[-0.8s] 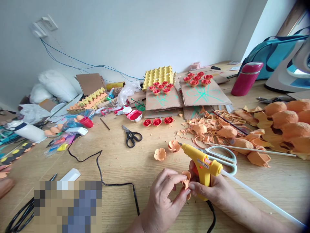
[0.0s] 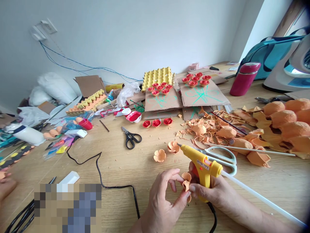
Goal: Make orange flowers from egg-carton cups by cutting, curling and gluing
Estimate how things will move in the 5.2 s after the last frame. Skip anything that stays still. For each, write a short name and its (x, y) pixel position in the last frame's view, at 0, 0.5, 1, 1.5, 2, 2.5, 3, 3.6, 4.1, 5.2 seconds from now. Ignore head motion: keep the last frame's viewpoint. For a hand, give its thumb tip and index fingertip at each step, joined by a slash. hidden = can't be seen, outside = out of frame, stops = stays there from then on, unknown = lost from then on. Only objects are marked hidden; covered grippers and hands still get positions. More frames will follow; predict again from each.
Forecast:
left hand: (182, 188)/(180, 173) (183, 189)/(177, 170) (182, 191)/(186, 188) (183, 193)/(183, 185) (175, 182)/(180, 187) (177, 184)/(181, 185) (176, 186)/(189, 186) (173, 189)/(190, 186) (175, 186)/(187, 182) (184, 192)/(190, 190)
right hand: (188, 184)/(190, 178) (189, 186)/(190, 178) (188, 192)/(192, 181) (188, 191)/(192, 183) (188, 189)/(191, 180) (188, 190)/(192, 179) (189, 191)/(193, 182) (188, 192)/(192, 181) (189, 184)/(192, 179) (188, 188)/(190, 184)

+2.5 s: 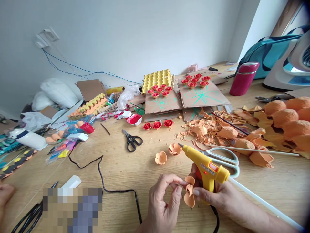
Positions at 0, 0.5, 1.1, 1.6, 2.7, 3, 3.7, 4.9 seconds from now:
left hand: (179, 187)/(183, 187) (178, 189)/(191, 189) (175, 192)/(192, 188) (177, 189)/(190, 185) (186, 196)/(193, 193) (186, 195)/(191, 187) (174, 189)/(180, 180) (187, 194)/(191, 191)
right hand: (190, 193)/(194, 181) (191, 194)/(195, 184) (191, 195)/(195, 184) (191, 187)/(194, 181) (191, 191)/(193, 186) (190, 189)/(192, 184) (191, 184)/(192, 179) (192, 191)/(192, 180)

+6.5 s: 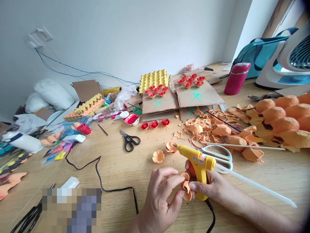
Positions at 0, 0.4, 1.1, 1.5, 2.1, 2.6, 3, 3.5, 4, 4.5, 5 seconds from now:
yellow hot glue gun: (199, 161) (198, 162) (206, 177) (206, 179) (204, 183) (203, 184) (202, 185) (203, 185) (203, 185) (206, 182) (212, 158)
orange egg-carton flower with curled center: (186, 186) (187, 190) (166, 170) (164, 170) (165, 170) (165, 170) (165, 171) (164, 170) (165, 170) (164, 169) (174, 175)
left hand: (177, 190)/(185, 180) (181, 190)/(188, 187) (167, 171)/(168, 170) (166, 170)/(166, 169) (166, 172)/(167, 171) (164, 173)/(166, 169) (166, 173)/(168, 169) (165, 173)/(167, 169) (165, 172)/(168, 169) (165, 171)/(166, 167) (173, 177)/(174, 177)
right hand: (188, 184)/(188, 176) (187, 183)/(188, 177) (195, 186)/(190, 187) unknown

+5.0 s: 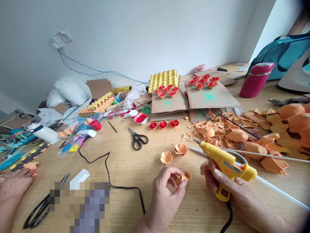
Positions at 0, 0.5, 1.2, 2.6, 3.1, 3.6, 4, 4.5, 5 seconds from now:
yellow hot glue gun: (227, 164) (226, 160) (216, 174) (210, 185) (210, 189) (215, 180) (231, 158) (237, 154) (217, 169)
orange egg-carton flower with curled center: (183, 178) (190, 184) (191, 187) (195, 195) (196, 196) (196, 197) (196, 197) (189, 186) (196, 191)
left hand: (182, 180)/(183, 180) (186, 185)/(190, 187) (188, 191)/(192, 190) (189, 193)/(198, 198) (195, 204)/(197, 203) (194, 202)/(198, 201) (195, 202)/(199, 202) (187, 190)/(191, 189) (194, 194)/(196, 193)
right hand: (211, 169)/(210, 176) (211, 171)/(212, 167) (200, 182)/(203, 184) (200, 197)/(201, 197) (201, 199)/(205, 202) (202, 191)/(207, 190) (209, 169)/(215, 170) (216, 158)/(221, 163) (199, 188)/(203, 185)

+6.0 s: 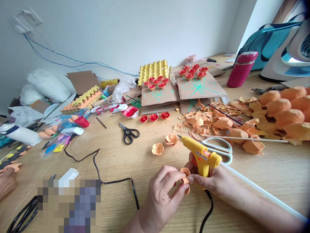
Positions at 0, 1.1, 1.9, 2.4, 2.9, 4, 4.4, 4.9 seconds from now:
yellow hot glue gun: (202, 155) (203, 154) (240, 131) (231, 135) hidden (212, 148) (213, 158) (221, 142)
orange egg-carton flower with curled center: (185, 180) (179, 173) (163, 161) (146, 155) (171, 169) (186, 189) (185, 185) (184, 184)
left hand: (182, 183)/(187, 181) (181, 176)/(179, 172) (164, 162)/(162, 159) (147, 155)/(145, 153) (172, 172)/(170, 168) (189, 196)/(186, 186) (189, 191)/(188, 183) (188, 190)/(186, 181)
right hand: (187, 176)/(191, 170) (186, 175)/(189, 165) (217, 137)/(222, 135) (211, 140)/(212, 138) unknown

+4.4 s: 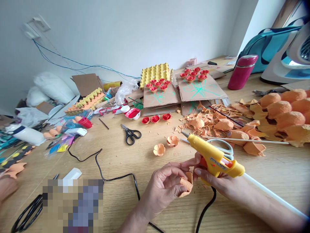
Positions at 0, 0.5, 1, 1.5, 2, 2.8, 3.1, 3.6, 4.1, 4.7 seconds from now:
yellow hot glue gun: (214, 158) (221, 142) (232, 137) (218, 147) (217, 148) (205, 157) (203, 159) (204, 160) (206, 158) (204, 161)
orange egg-carton flower with curled center: (186, 184) (185, 183) (187, 189) (188, 188) (188, 187) (183, 178) (185, 180) (186, 181) (188, 178) (186, 180)
left hand: (190, 190)/(190, 182) (189, 189)/(187, 181) (191, 197)/(188, 186) (189, 195)/(189, 187) (187, 192)/(189, 186) (182, 180)/(183, 176) (185, 182)/(187, 179) (183, 182)/(187, 179) (197, 206)/(185, 167) (172, 172)/(172, 175)
right hand: (192, 174)/(199, 166) (201, 149)/(205, 150) (210, 140)/(215, 142) (197, 154)/(204, 158) (197, 156)/(201, 160) (189, 172)/(192, 169) (189, 177)/(191, 170) (189, 178)/(191, 170) (190, 174)/(193, 168) (188, 178)/(191, 170)

